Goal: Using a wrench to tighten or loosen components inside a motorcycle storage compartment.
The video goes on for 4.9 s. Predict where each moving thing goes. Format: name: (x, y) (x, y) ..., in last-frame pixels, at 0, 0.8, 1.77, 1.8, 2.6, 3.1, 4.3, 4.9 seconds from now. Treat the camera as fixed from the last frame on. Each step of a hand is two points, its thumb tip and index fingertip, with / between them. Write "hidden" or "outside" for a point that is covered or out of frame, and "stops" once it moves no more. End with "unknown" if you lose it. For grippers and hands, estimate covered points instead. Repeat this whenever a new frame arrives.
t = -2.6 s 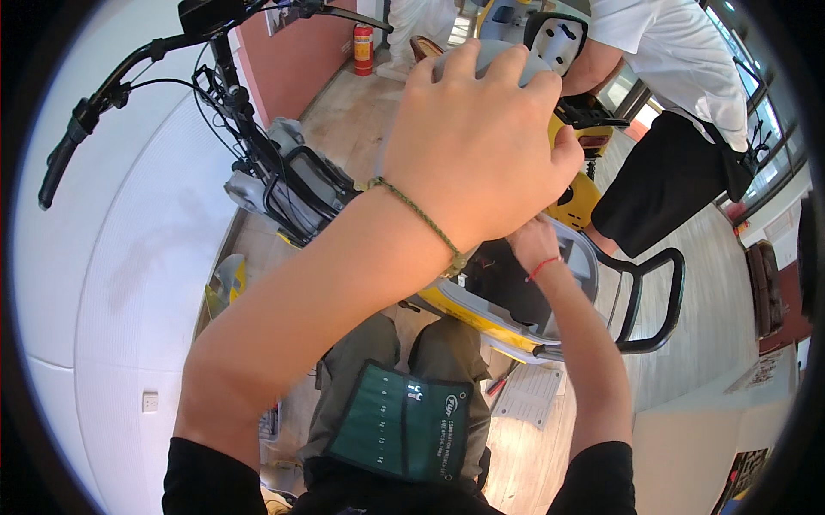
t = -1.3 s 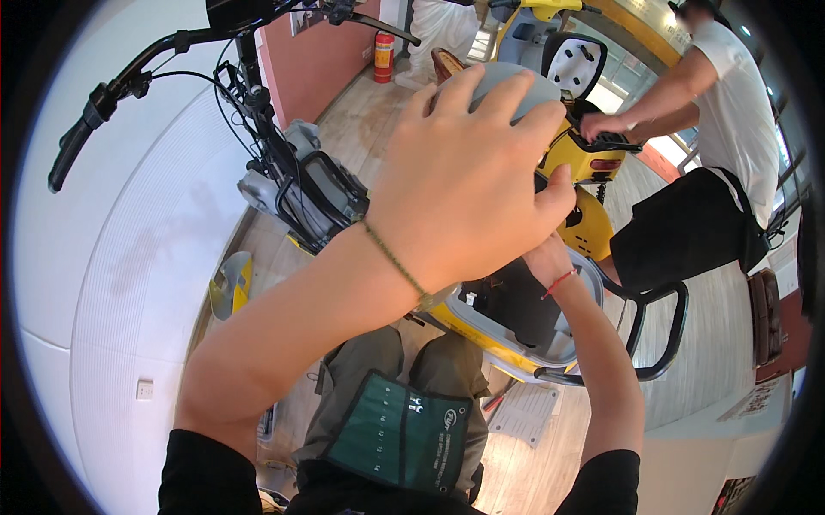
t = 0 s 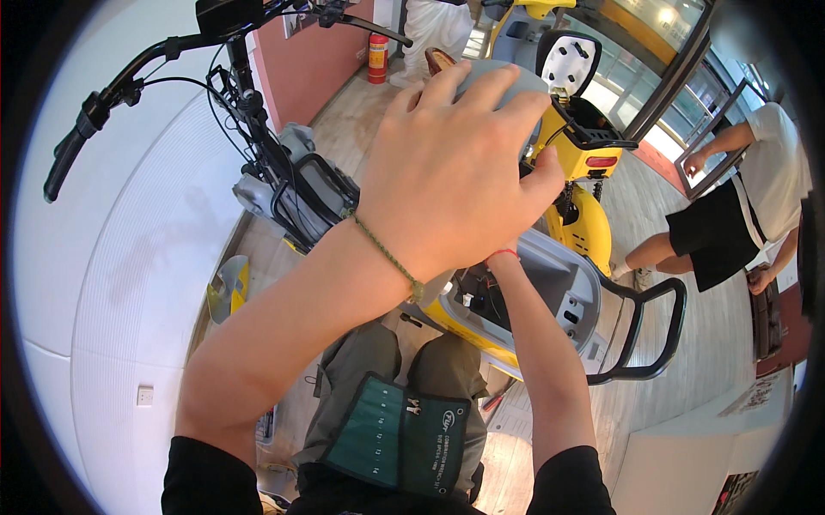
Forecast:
silver combination wrench: hidden (507, 237) (477, 277) (477, 278) (478, 274) (468, 276) hidden (508, 244)
gray scooter seat: (496, 80) (473, 76) (486, 85) (486, 87) (490, 82) (487, 81) (487, 85) (474, 82)
right hand: (478, 215)/(491, 204) (512, 222)/(507, 225) (483, 293)/(481, 276) (482, 294)/(479, 278) (475, 290)/(473, 277) (467, 286)/(464, 275) (518, 245)/(524, 239) (519, 250)/(526, 246)

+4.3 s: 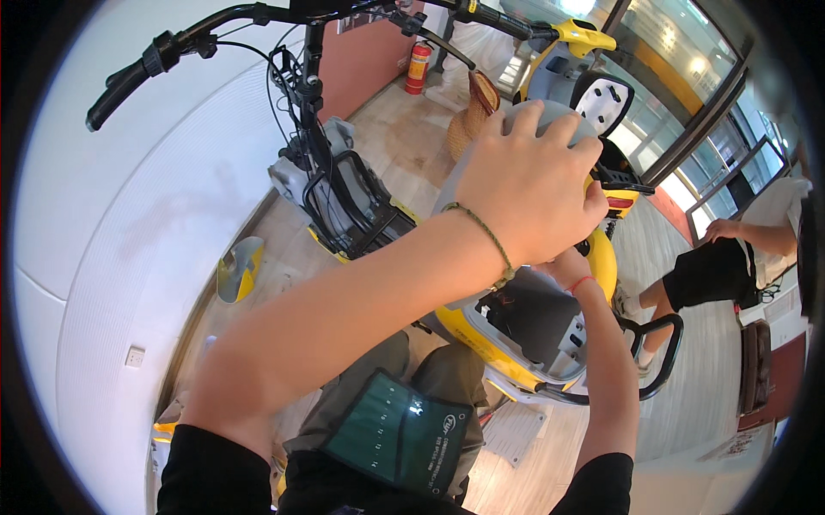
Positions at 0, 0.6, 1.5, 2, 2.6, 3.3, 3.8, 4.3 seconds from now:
silver combination wrench: hidden (523, 263) hidden hidden hidden (509, 281) stops
right hand: (532, 265)/(538, 261) (533, 270)/(540, 267) (515, 239)/(514, 228) (510, 227)/(516, 221) (534, 230)/(538, 227) (529, 297)/(522, 289) (517, 298)/(512, 289) (508, 297)/(498, 309)

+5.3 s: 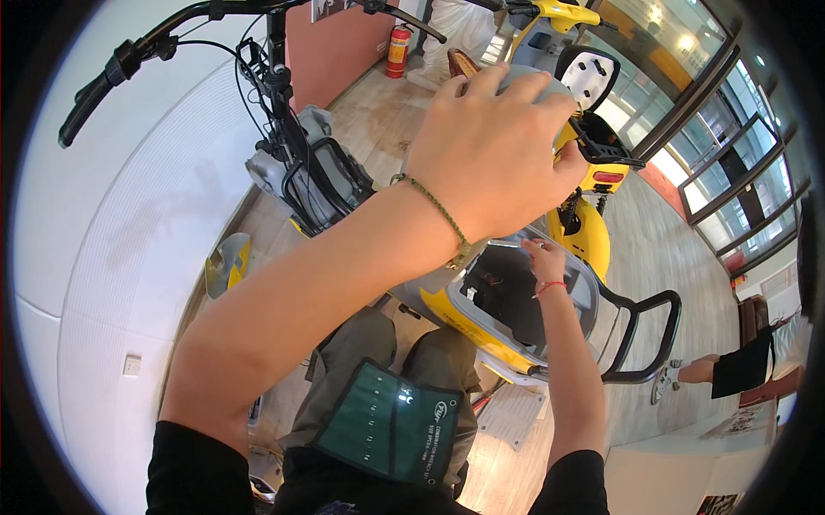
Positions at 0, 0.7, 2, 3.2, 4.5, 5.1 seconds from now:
silver combination wrench: (509, 243) (514, 249) (493, 264) (479, 267) (509, 240) (499, 232)
gray scooter seat: (516, 81) (516, 80) (518, 82) (521, 83) (515, 80) (534, 87)
left hand: (560, 144)/(564, 103) (558, 141)/(562, 100) (560, 141)/(563, 101) (560, 144)/(566, 104) (544, 138)/(551, 97) (569, 158)/(575, 114)
right hand: (523, 239)/(528, 244) (539, 248)/(535, 249) (501, 287)/(495, 271) (475, 278)/(469, 291) (539, 228)/(540, 228) (523, 206)/(523, 203)

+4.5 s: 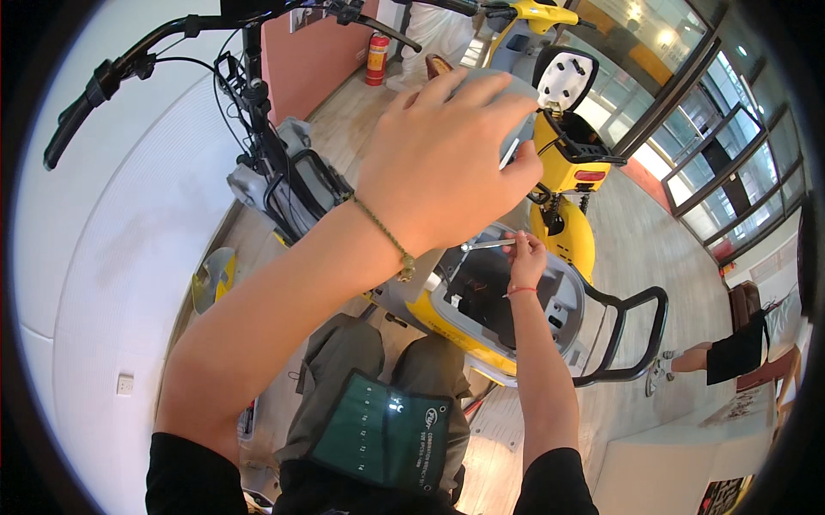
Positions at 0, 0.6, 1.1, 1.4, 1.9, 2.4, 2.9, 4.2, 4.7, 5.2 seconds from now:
silver combination wrench: (492, 243) (482, 236) (473, 229) (486, 232) (493, 251) (512, 287) hidden (518, 278) stops
gray scooter seat: (487, 85) (507, 91) (505, 86) (510, 90) (494, 86) (493, 88) (513, 100) (518, 102) stops
left hand: (519, 143)/(525, 100) (545, 161)/(550, 117) (530, 143)/(535, 104) (536, 152)/(543, 108) (533, 149)/(538, 104) (551, 157)/(536, 121) (565, 171)/(552, 134) (556, 173)/(562, 125) (560, 177)/(570, 132) (554, 178)/(562, 132)
right hand: (522, 230)/(523, 230) (505, 209)/(505, 206) (480, 185)/(485, 182) (501, 210)/(503, 207) (475, 250)/(481, 251) (467, 246)/(477, 249) (464, 242)/(472, 236) (464, 245)/(473, 243) (463, 237)/(468, 234) (464, 238)/(467, 235)

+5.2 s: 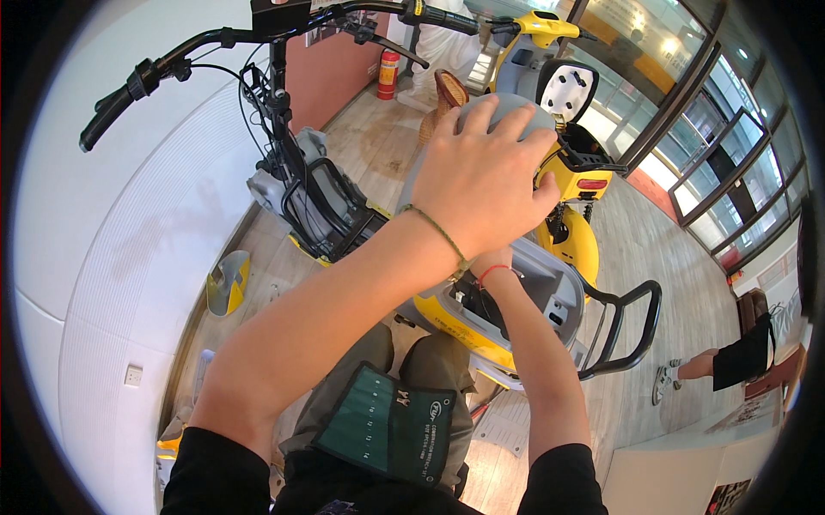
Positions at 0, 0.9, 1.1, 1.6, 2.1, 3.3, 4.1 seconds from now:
gray scooter seat: (503, 111) (503, 111) (505, 111) (506, 110) (509, 109) (506, 118) (534, 124)

